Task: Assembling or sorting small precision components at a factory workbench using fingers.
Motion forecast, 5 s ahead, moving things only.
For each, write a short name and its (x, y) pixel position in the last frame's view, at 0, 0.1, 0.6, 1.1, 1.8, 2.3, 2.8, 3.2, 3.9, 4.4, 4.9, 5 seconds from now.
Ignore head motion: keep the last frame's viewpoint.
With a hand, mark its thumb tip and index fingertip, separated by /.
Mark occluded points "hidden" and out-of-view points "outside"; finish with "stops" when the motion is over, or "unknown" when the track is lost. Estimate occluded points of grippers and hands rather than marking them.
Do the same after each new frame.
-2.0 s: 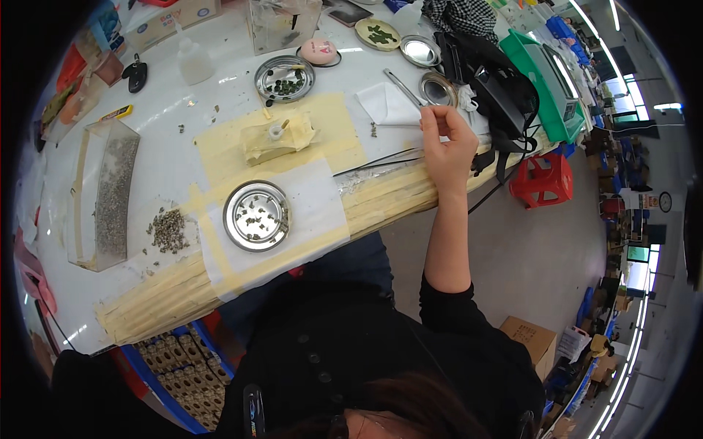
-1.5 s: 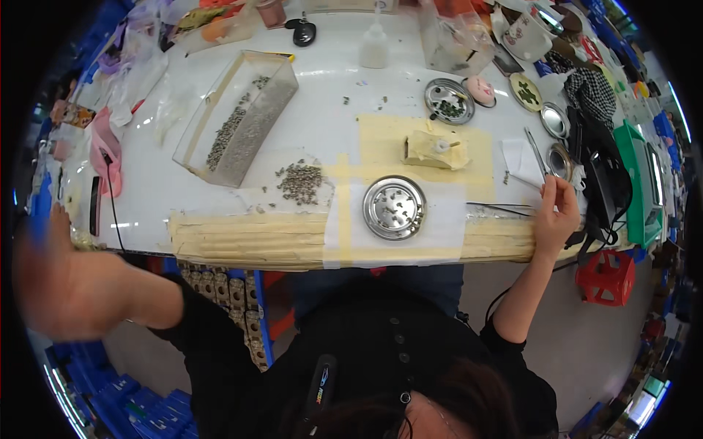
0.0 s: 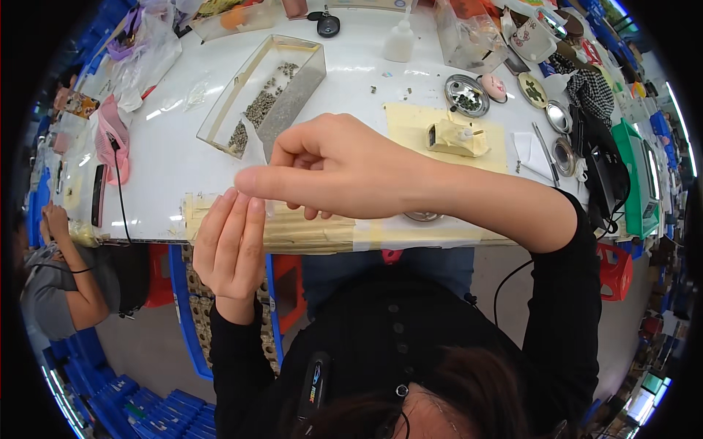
small clear plastic bag: (253, 151) (248, 169) (245, 172) (239, 181) (238, 174) (145, 180) hidden hidden (191, 89) stops
tiny metal component: hidden hidden hidden hidden hidden hidden hidden hidden (302, 185) (360, 176) (439, 119) (436, 120)
left hand: (244, 212)/(251, 195) (249, 215)/(253, 198) (258, 197)/(264, 200) (252, 196)/(257, 201) (239, 192)/(249, 190) (126, 181)/(135, 179) (206, 88)/(196, 78) (187, 92)/(186, 86) (291, 182)/(287, 174) (349, 174)/(351, 169) (425, 112)/(437, 105) (418, 115)/(433, 110)
right hand: (269, 179)/(296, 195) (272, 181)/(290, 190) (275, 211)/(283, 202) (270, 202)/(283, 194) (261, 218)/(278, 196) (302, 239)/(315, 217) (534, 218)/(530, 214) (551, 212)/(542, 213) (527, 205)/(522, 207) (497, 202)/(496, 201) (465, 121)/(468, 109) (457, 130)/(459, 116)

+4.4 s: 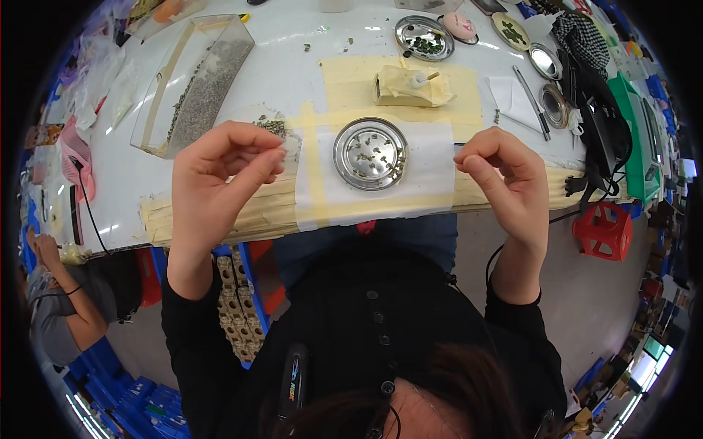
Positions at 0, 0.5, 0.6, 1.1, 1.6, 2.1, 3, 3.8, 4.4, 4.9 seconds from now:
tiny metal component: (282, 151) (368, 64) (362, 66) (364, 85) (369, 84) (368, 88) (367, 89) (357, 76) (362, 84) (362, 81)
left hand: (269, 151)/(272, 145) (344, 60)/(366, 48) (338, 65)/(363, 55) (351, 81)/(355, 59) (358, 101)/(358, 77) (359, 104)/(358, 82) (353, 105)/(362, 84) (339, 75)/(348, 74) (342, 82)/(357, 83) (355, 94)/(360, 83)
right hand: (463, 160)/(463, 159) (399, 60)/(395, 42) (392, 74)/(386, 54) (379, 91)/(376, 77) (382, 82)/(382, 76) (383, 87)/(379, 83) (371, 91)/(364, 98) (377, 92)/(370, 70) (379, 90)/(373, 71) (381, 88)/(376, 75)

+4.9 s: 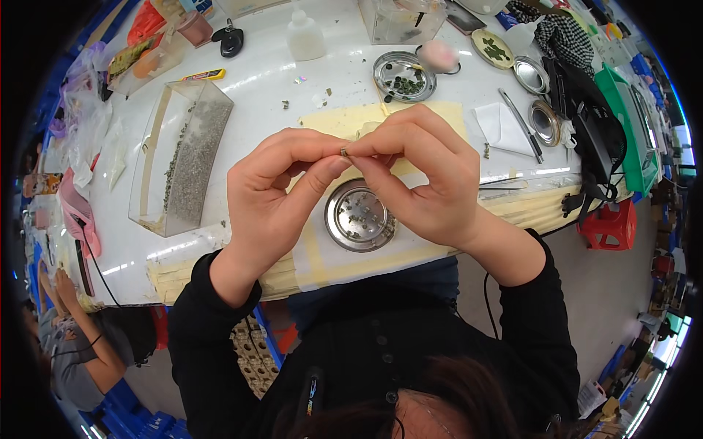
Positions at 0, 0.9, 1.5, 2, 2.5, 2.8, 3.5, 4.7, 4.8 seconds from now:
tiny metal component: (344, 153) (344, 153) (344, 155) (347, 161) (356, 170) (359, 170) (363, 178) stops
needle applicator with tan handle: hidden hidden hidden hidden (416, 131) (412, 124) (425, 142) (410, 149) (410, 150)
left hand: (339, 166)/(343, 152) (338, 165)/(334, 151) (337, 165)/(335, 149) (339, 169)/(341, 152) (346, 178)/(346, 164) (350, 180)/(350, 167) (356, 187)/(355, 173) unknown
right hand: (364, 157)/(357, 149) (362, 157)/(356, 146) (363, 156)/(359, 146) (358, 163)/(359, 158) (440, 121)/(446, 113) (416, 132)/(422, 121) (431, 145)/(422, 141) (417, 153)/(411, 149) (419, 153)/(410, 149)

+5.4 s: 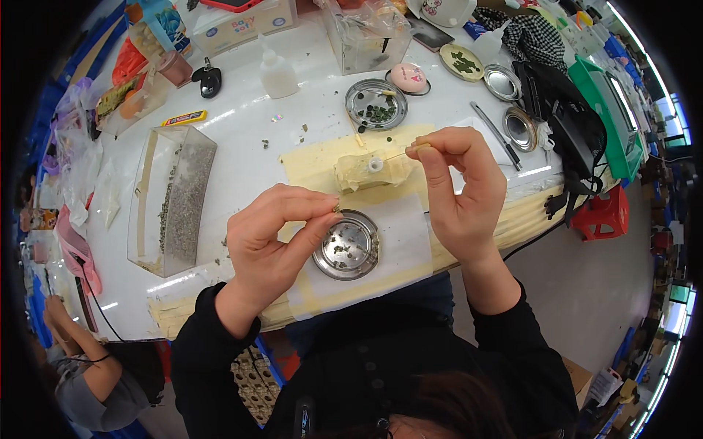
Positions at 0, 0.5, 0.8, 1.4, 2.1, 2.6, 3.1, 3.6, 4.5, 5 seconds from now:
tiny metal component: (337, 210) (339, 220) (345, 222) (344, 218) (341, 214) (344, 221) (345, 227) (347, 230) (343, 221) (343, 217)
needle applicator with tan handle: (415, 147) (378, 153) stops
left hand: (332, 219)/(328, 205) (334, 228)/(334, 211) (337, 235)/(341, 219) (332, 228)/(335, 215) (328, 222)/(332, 211) (334, 228)/(335, 217) (336, 236)/(338, 222) (339, 238)/(341, 224) (335, 229)/(337, 218) (333, 225)/(335, 216)
right hand: (418, 150)/(423, 146) (373, 213)/(369, 200) (354, 222)/(353, 226) (349, 224)/(354, 224) (350, 219)/(353, 210) (353, 220)/(349, 220) (354, 222)/(346, 221) (351, 227)/(348, 223) (353, 227)/(351, 221) (347, 230)/(351, 218)

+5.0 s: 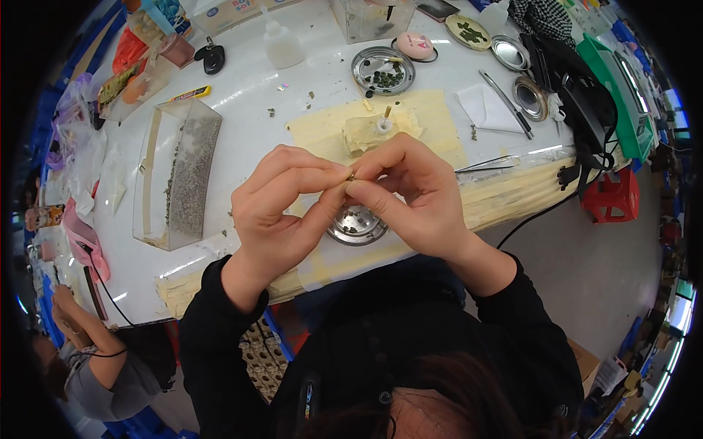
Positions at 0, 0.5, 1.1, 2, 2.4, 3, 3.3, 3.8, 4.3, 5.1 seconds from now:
needle applicator with tan handle: (387, 113) (387, 113) (387, 113) (379, 115) (387, 117) (398, 158) (396, 158) (410, 147) (393, 127) (393, 127)
left hand: (342, 186)/(344, 175) (339, 185)/(343, 172) (344, 187)/(344, 178) (336, 184)/(334, 173) (343, 184)/(340, 171) (346, 187)/(342, 175) (346, 187)/(342, 175) (346, 187)/(342, 174) (342, 185)/(342, 170) (349, 201)/(351, 184)
right hand: (356, 190)/(360, 178) (360, 190)/(357, 183) (367, 171)/(358, 172) (387, 119)/(392, 106) (399, 121)/(408, 114) (392, 151)/(403, 151) (391, 150)/(401, 150) (406, 139)/(412, 139) (400, 119)/(403, 107) (365, 186)/(363, 195)

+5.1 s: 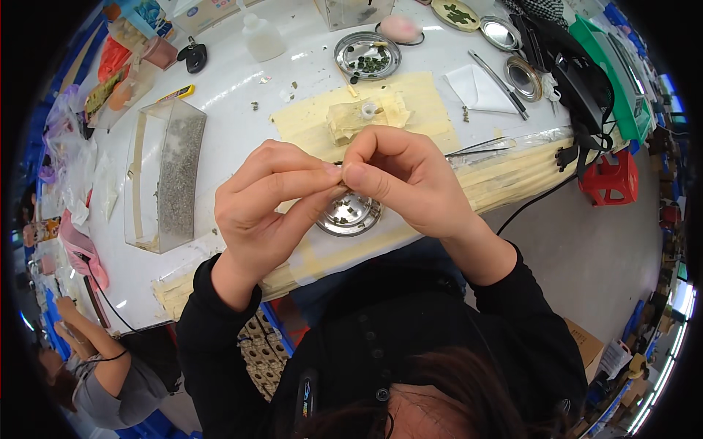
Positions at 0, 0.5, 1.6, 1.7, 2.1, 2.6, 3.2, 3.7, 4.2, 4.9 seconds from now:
tiny metal component: (341, 176) (336, 162) (339, 169) (341, 180) (336, 173) (344, 192) (340, 177) (338, 175) (338, 176) (314, 160)
left hand: (336, 190)/(336, 173) (325, 174)/(329, 158) (324, 177)/(332, 166) (330, 185)/(334, 174) (327, 179)/(331, 167) (334, 197)/(335, 182) (330, 187)/(331, 172) (330, 185)/(333, 172) (327, 182)/(330, 168) (303, 168)/(303, 158)
right hand: (350, 174)/(349, 184) (346, 163)/(355, 158) (345, 175)/(346, 173) (347, 176)/(346, 174) (346, 177)/(347, 174) (346, 183)/(347, 180) (346, 186)/(347, 178) (347, 179)/(350, 175) (346, 183)/(348, 172) (324, 166)/(324, 156)

